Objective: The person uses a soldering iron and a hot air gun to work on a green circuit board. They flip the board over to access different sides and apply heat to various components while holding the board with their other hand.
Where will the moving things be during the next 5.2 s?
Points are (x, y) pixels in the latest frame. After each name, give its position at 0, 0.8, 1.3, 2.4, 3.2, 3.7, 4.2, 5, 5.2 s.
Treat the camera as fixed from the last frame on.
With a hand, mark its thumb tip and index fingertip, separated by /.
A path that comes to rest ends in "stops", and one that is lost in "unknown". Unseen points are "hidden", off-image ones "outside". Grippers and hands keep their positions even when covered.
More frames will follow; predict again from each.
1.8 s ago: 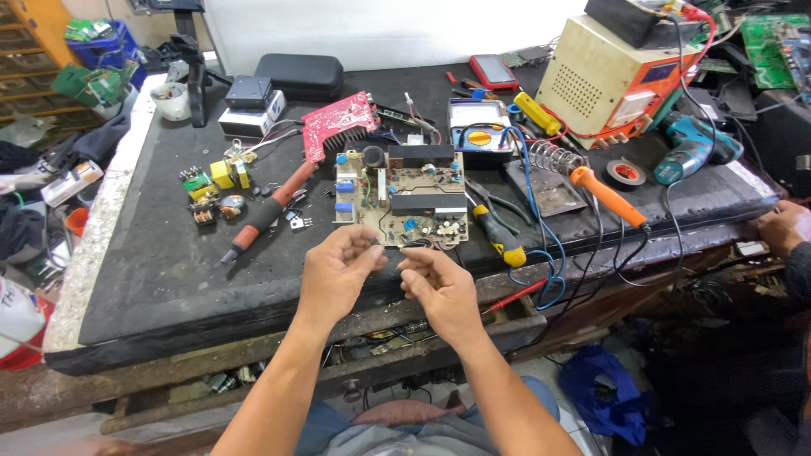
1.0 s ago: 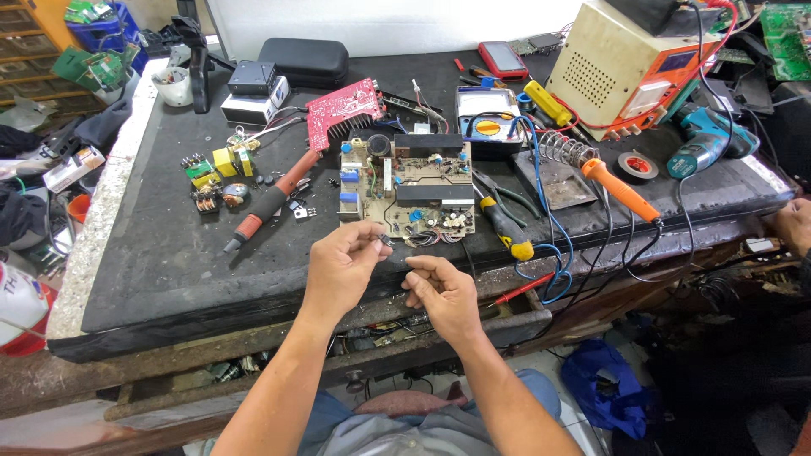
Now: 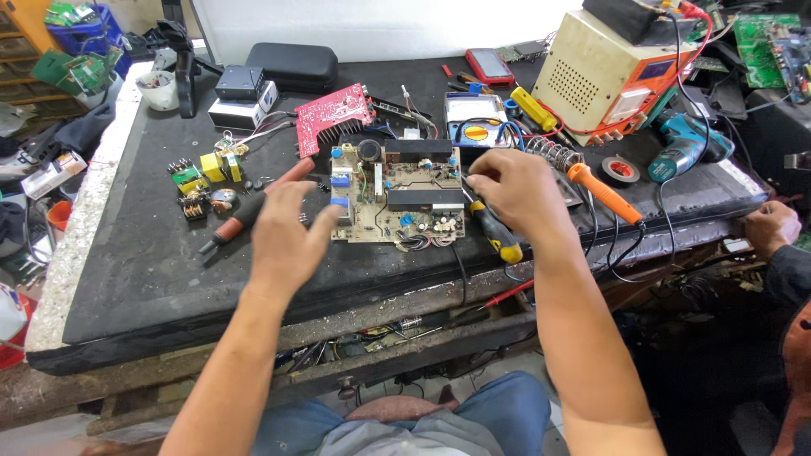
left hand: (343, 205)/(321, 182) (362, 231)/(339, 192) (362, 235)/(339, 196) (361, 228)/(342, 196) (361, 230)/(344, 199) (364, 216)/(333, 191) (373, 219)/(344, 180) (454, 233)/(437, 217) (455, 231)/(437, 219)
right hand: (472, 179)/(470, 176) (448, 182)/(436, 171) (457, 175)/(451, 154) (454, 182)/(456, 171) (462, 167)/(464, 167) (472, 264)/(471, 250) (453, 280)/(456, 252) (450, 287)/(463, 249) (457, 287)/(469, 247)

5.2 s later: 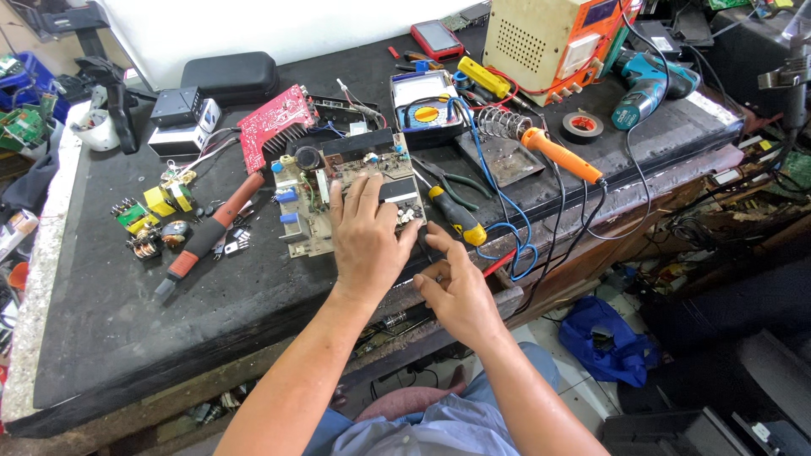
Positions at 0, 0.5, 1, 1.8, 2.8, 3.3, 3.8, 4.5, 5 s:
green and tan circuit board: (347, 195) (347, 192) (348, 192) (349, 194) (370, 172) (408, 208) (380, 175) stops
left hand: (415, 221)/(393, 212) (405, 229)/(387, 219) (405, 232)/(387, 220) (376, 211)/(373, 187) (378, 225)/(350, 200) (403, 250)/(394, 239) (312, 237)/(308, 203) (355, 265)/(354, 251) (335, 249)/(325, 239)
right hand: (423, 279)/(430, 235) (418, 211)/(426, 209) (435, 198)/(430, 201) (435, 287)/(436, 258) (448, 213)/(387, 221) (442, 210)/(420, 208) (421, 176)/(460, 143) (488, 177)/(498, 158) (575, 164)/(579, 153)

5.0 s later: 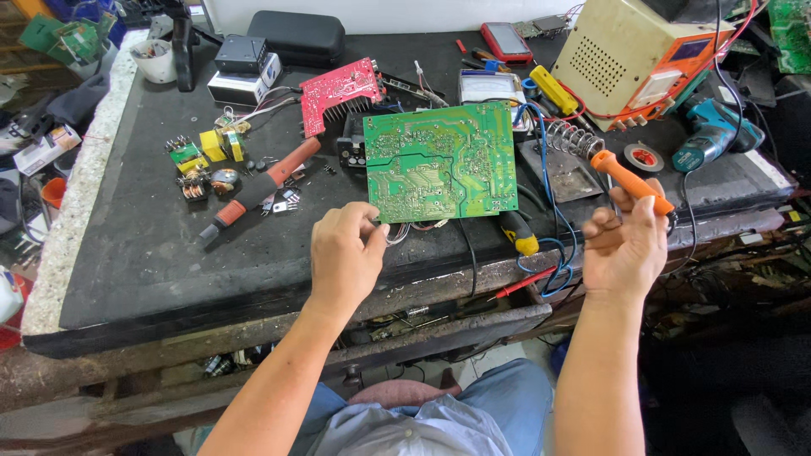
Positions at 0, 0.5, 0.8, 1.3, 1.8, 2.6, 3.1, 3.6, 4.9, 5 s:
orange soldering iron: (613, 168) (656, 229) (548, 251) (544, 243) (570, 209) (491, 240) (493, 229) (490, 230) (487, 235) (486, 235)
red and black desoldering pump: (257, 191) (257, 191) (257, 191) (257, 191) (257, 191) (257, 191) (257, 191) (257, 191) (354, 234) (356, 236)
left hand: (382, 230)/(376, 218) (388, 221)/(384, 208) (401, 221)/(386, 196) (401, 223)/(383, 199) (391, 222)/(378, 200) (389, 224)/(376, 204) (388, 223)/(376, 204) (390, 216)/(376, 198) (396, 230)/(384, 220) (395, 227)/(383, 229)
right hand: (649, 196)/(649, 186) (666, 228)/(680, 250) (555, 260)/(563, 250) (558, 257)/(558, 237) (577, 222)/(585, 208) (490, 242)/(499, 230) (494, 227)/(499, 218) (491, 227)/(498, 218) (484, 237)/(494, 223) (486, 237)/(494, 223)

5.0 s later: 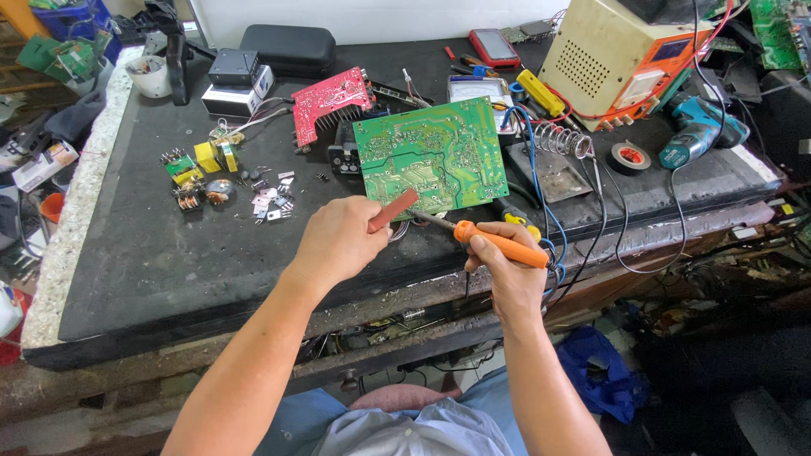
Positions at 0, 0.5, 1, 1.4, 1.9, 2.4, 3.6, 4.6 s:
orange soldering iron: (475, 236) (476, 237) (475, 239) (478, 239) (463, 182) (437, 162) (518, 150) (486, 251)
red and black desoldering pump: (347, 241) (333, 231) (343, 226) (345, 224) (351, 223) (350, 225) (338, 229) (316, 209)
left hand: (385, 231)/(374, 233) (369, 229)/(359, 217) (382, 221)/(363, 210) (386, 232)/(366, 203) (394, 231)/(371, 202) (396, 229)/(371, 204) (377, 228)/(367, 210) (275, 161)/(344, 216)
right hand: (475, 237)/(483, 224) (476, 239)/(483, 226) (474, 242)/(482, 227) (479, 243)/(487, 229) (407, 233)/(448, 178) (406, 232)/(418, 158) (471, 199)/(503, 144) (488, 255)/(491, 240)

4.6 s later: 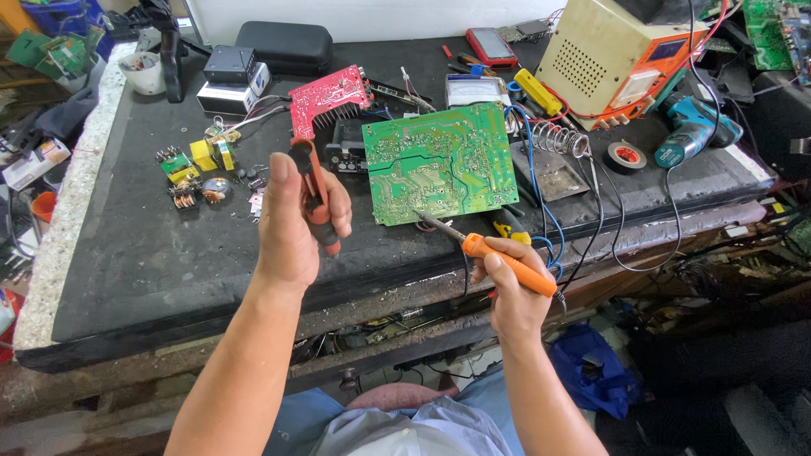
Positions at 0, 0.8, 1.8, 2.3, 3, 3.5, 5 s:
orange soldering iron: (485, 251) (486, 252) (480, 247) (483, 239) (483, 241) (483, 242) (521, 233)
red and black desoldering pump: (318, 209) (340, 211) (350, 224) (353, 229) (352, 177) (361, 176) (337, 227)
left hand: (276, 160)/(345, 216) (353, 187)/(348, 182) (367, 201)/(362, 204) (373, 210)/(367, 212) (361, 165)/(361, 160) (371, 166)/(373, 162) (352, 204)/(352, 198)
right hand: (488, 254)/(491, 239) (481, 253)/(491, 242) (473, 247)/(483, 236) (477, 242)/(487, 229) (478, 241)/(489, 230) (479, 243)/(488, 230) (507, 230)/(534, 221)

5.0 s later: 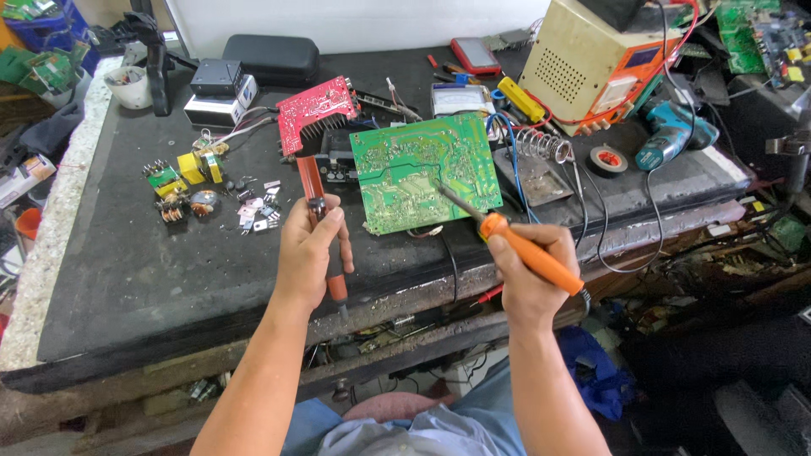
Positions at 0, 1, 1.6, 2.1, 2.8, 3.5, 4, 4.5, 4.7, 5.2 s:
orange soldering iron: (506, 236) (476, 259) (466, 257) (464, 257) (462, 257) (463, 255) (469, 259) (503, 272) (488, 275) (468, 263)
red and black desoldering pump: (324, 234) (340, 234) (340, 235) (343, 237) (333, 223) (351, 175) (381, 180) (347, 271) (342, 279) (332, 226)
left hand: (339, 211)/(340, 205) (366, 225)/(352, 213) (368, 224)/(355, 207) (371, 231)/(361, 207) (338, 194)/(345, 199) (357, 164)/(357, 153) (399, 181)/(403, 178) (323, 262)/(373, 292) (339, 259)/(367, 280) (360, 214)/(346, 193)
right hand: (492, 233)/(517, 223) (467, 255)/(478, 250) (459, 254)/(469, 244) (457, 257)/(468, 245) (453, 261)/(467, 246) (455, 257)/(469, 243) (463, 258)/(477, 246) (495, 273)/(510, 263) (481, 275)/(495, 263) (460, 266)/(471, 253)

